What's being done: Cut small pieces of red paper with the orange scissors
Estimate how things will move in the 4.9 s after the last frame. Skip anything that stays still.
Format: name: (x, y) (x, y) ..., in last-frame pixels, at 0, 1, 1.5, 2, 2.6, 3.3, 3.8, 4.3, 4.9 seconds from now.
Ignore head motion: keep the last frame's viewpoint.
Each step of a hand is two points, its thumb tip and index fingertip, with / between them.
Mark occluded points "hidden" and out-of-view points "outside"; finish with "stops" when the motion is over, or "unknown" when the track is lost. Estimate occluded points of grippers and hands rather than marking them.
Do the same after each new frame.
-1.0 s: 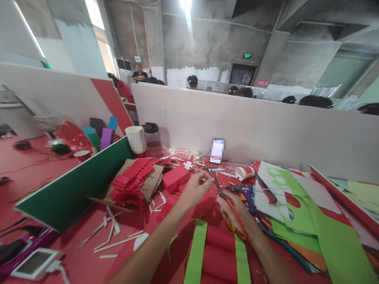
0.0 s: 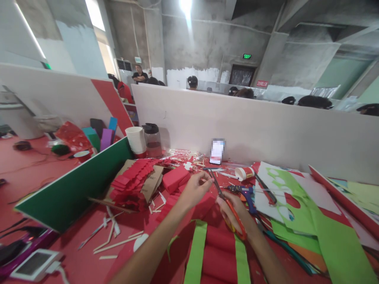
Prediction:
orange-handled scissors: (226, 203) (226, 203) (226, 203) (226, 203) (226, 203) (226, 203) (226, 203) (222, 175) (219, 154)

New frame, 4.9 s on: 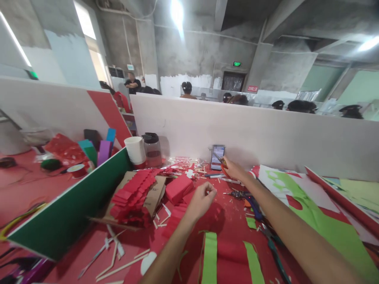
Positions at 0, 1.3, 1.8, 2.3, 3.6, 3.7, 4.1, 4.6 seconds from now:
orange-handled scissors: (220, 160) (243, 197) (246, 197) (249, 197) (239, 214) stops
small piece of red paper: (214, 189) (226, 204) (230, 205) (232, 201) (220, 190) stops
left hand: (217, 191)/(214, 195) (227, 205)/(226, 209) (231, 206)/(229, 209) (233, 202)/(229, 206) (222, 190)/(219, 195) stops
right hand: (222, 167)/(220, 162) (230, 204)/(236, 195) (233, 204)/(240, 196) (233, 202)/(241, 195) (231, 221)/(226, 212) stops

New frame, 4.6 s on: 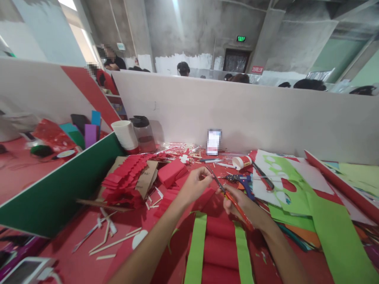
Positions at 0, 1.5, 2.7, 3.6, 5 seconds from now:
right hand: (221, 205)/(217, 196) (221, 204)/(217, 198) (228, 199)/(212, 195) (223, 196)/(213, 195) (222, 195)/(212, 193)

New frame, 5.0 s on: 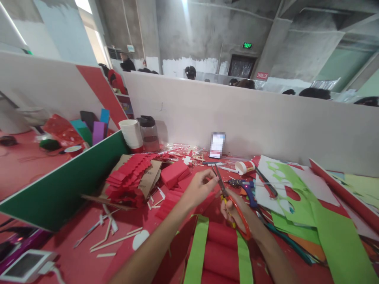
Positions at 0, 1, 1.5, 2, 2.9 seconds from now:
orange-handled scissors: (228, 200) (229, 199) (230, 199) (234, 196) (240, 191)
small piece of red paper: (216, 176) (216, 176) (216, 177) (216, 178) (223, 194)
left hand: (220, 178)/(216, 185) (220, 178)/(216, 184) (220, 178)/(215, 184) (219, 179)/(215, 184) (222, 197)/(222, 200)

